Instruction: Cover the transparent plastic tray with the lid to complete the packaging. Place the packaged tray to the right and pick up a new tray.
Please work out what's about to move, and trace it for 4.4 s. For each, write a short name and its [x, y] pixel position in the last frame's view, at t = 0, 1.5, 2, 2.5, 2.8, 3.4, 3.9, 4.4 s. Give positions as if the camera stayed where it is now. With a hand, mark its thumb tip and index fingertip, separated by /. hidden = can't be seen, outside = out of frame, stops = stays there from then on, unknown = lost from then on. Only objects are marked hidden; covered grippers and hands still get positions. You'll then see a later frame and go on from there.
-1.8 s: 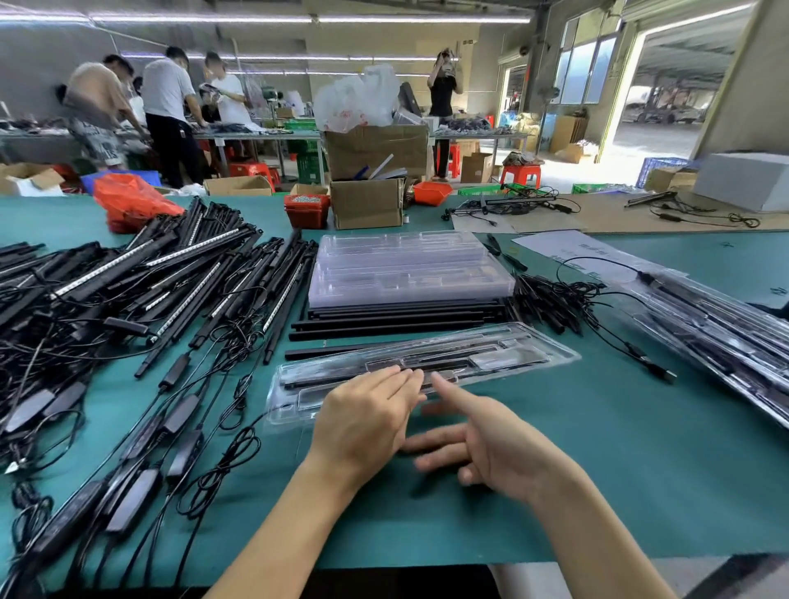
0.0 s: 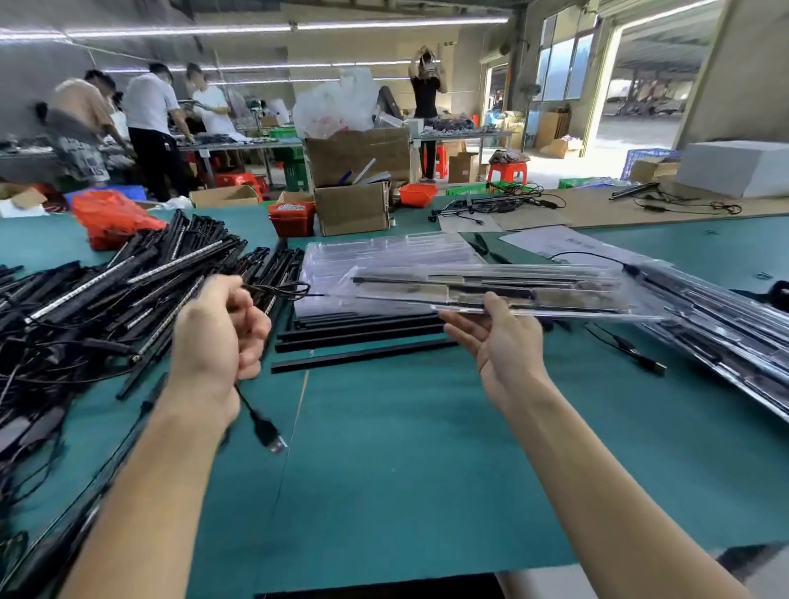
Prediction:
filled clear plastic tray: [493, 294] [658, 275] [647, 267] stops
black USB cable: [253, 358] [494, 319] [490, 321] [523, 289] [535, 260] [501, 302] [517, 293] [565, 330]
left hand: [240, 280]/[245, 304] [311, 398]/[317, 407] [308, 388]/[318, 410] [302, 381]/[319, 409] [304, 381]/[319, 412] [315, 399]/[320, 416] [337, 361]/[329, 356] [335, 327]/[321, 318]
right hand: [481, 293]/[488, 298] [687, 314]/[674, 301] [402, 377]/[413, 365] [473, 317]/[463, 327] [510, 268]/[592, 213] [477, 351]/[475, 348] [490, 348]/[495, 355] [466, 350]/[477, 344]

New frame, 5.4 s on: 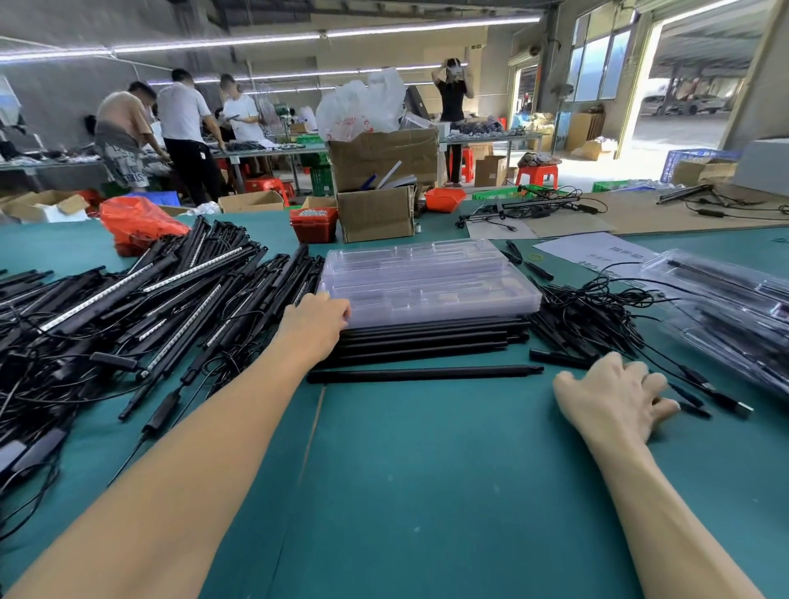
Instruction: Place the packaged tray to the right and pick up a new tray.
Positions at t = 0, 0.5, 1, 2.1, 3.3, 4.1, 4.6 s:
clear plastic clamshell tray: hidden hidden hidden [429, 272] [416, 267] [419, 260] [423, 245]
short black pointed stake: [562, 359] [580, 363] stops
left hand: [340, 315]/[342, 311] [321, 308]/[343, 314] [335, 312]/[344, 321] [330, 305]/[343, 306] [337, 302]/[343, 296] [350, 304]/[356, 270] [362, 310]/[366, 246]
right hand: [574, 375]/[608, 376] [511, 359]/[517, 383] [499, 366]/[509, 382] [496, 366]/[508, 383] [502, 363]/[511, 368] [501, 366]/[510, 379] [499, 365]/[509, 377]

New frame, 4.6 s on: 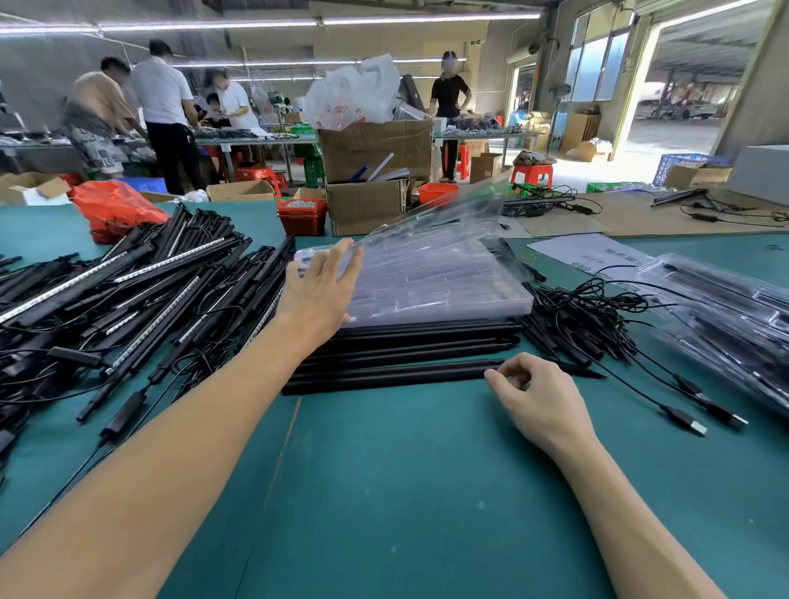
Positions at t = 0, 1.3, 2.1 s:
clear plastic clamshell tray: [413, 241] [408, 278] [390, 185]
left hand: [346, 308]/[352, 240] [321, 294]/[345, 286] [261, 168]/[277, 155]
right hand: [488, 369]/[498, 383] [371, 350]/[388, 309] [359, 352]/[381, 327]

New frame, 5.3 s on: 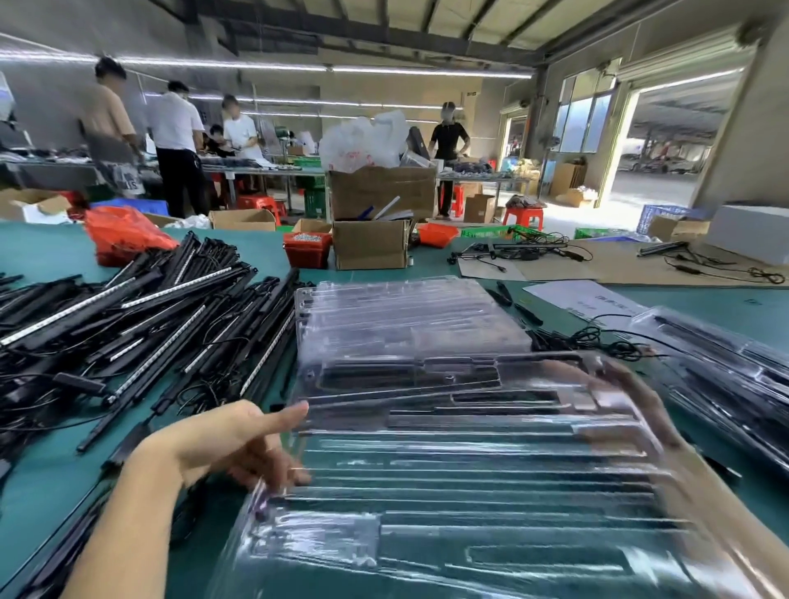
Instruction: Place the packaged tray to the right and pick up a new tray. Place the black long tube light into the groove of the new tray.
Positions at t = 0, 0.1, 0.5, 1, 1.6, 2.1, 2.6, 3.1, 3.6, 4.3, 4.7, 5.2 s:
clear plastic clamshell tray: [462, 482] [449, 486] [436, 503] [423, 507] [411, 532] [436, 544] [427, 547] [427, 547] [420, 559] [426, 560] [432, 551] [430, 548]
long black tube: [413, 419] [413, 419] [413, 419] [413, 419] [413, 419] [413, 419] [413, 419] [413, 419] [393, 413] [408, 439] [405, 417] [428, 434]
left hand: [312, 408]/[290, 476] [296, 376]/[297, 446] [303, 394]/[297, 403] [304, 386]/[270, 445] [319, 417]/[301, 385] [370, 403]/[359, 418] [366, 410]/[362, 402] [351, 396]/[351, 398] [356, 385]/[357, 389] [358, 446]/[352, 451] [353, 434]/[347, 442] [368, 463]/[381, 445]

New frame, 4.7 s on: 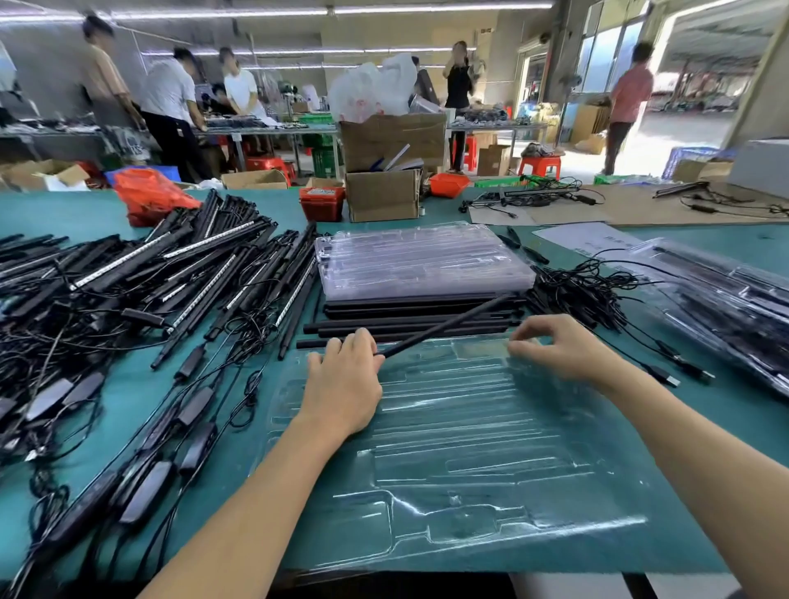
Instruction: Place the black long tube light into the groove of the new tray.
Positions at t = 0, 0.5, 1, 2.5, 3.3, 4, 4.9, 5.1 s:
long black tube: [419, 337] [440, 354] [446, 406] [425, 429] stops
short black pointed stake: hidden hidden hidden [554, 330] [545, 310] [497, 469] stops
left hand: [375, 349]/[370, 356] [389, 369]/[399, 354] [394, 420]/[397, 390] [360, 338]/[347, 326] [365, 334]/[346, 326] [366, 335]/[346, 327] [349, 324]/[331, 326] [304, 307]/[292, 315]
right hand: [507, 348]/[511, 350] [521, 359]/[522, 344] [518, 359]/[519, 344] [561, 342]/[552, 321] [530, 310]/[549, 294] [506, 475]/[515, 457] [520, 348]/[520, 344] [519, 348]/[520, 343]

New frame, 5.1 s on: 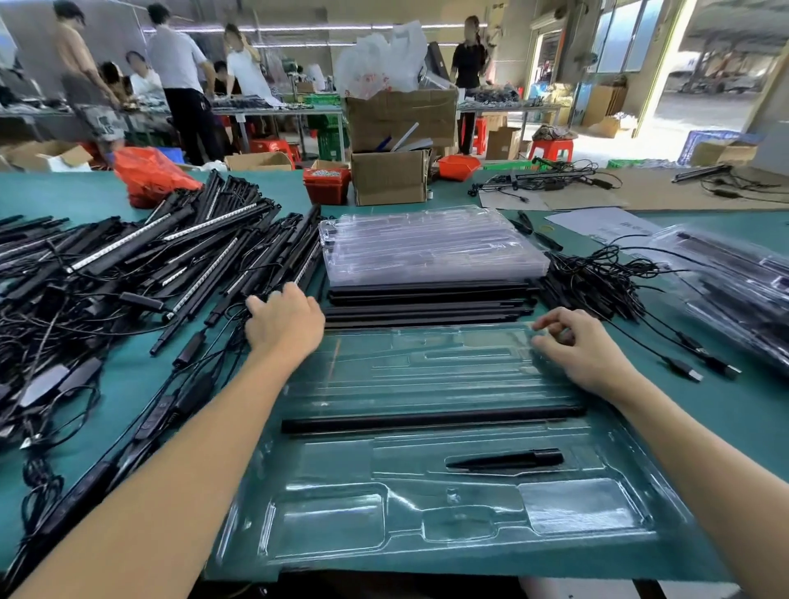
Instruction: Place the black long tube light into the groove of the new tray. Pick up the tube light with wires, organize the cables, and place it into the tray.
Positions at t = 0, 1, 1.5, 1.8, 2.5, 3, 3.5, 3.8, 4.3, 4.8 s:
black LED tube light with cable: [288, 269] [294, 253] [254, 114] [404, 114] [501, 223] [387, 125] [362, 177] [374, 198] [361, 213] [349, 281]
left hand: [307, 292]/[295, 301] [273, 266]/[260, 296] [258, 169]/[270, 199] [375, 169]/[377, 202] [439, 175]/[428, 216] [379, 38]/[398, 79] [325, 105]/[341, 138] [345, 132]/[361, 165] [343, 143]/[350, 177] [310, 226]/[335, 251]
right hand: [532, 338]/[533, 333] [530, 339]/[532, 333] [529, 330]/[532, 332] [522, 237]/[497, 257] [496, 225]/[471, 208] [475, 253]/[389, 348] [341, 436]/[335, 414] [307, 416]/[301, 402] [267, 441]/[255, 416] [533, 127]/[506, 117]

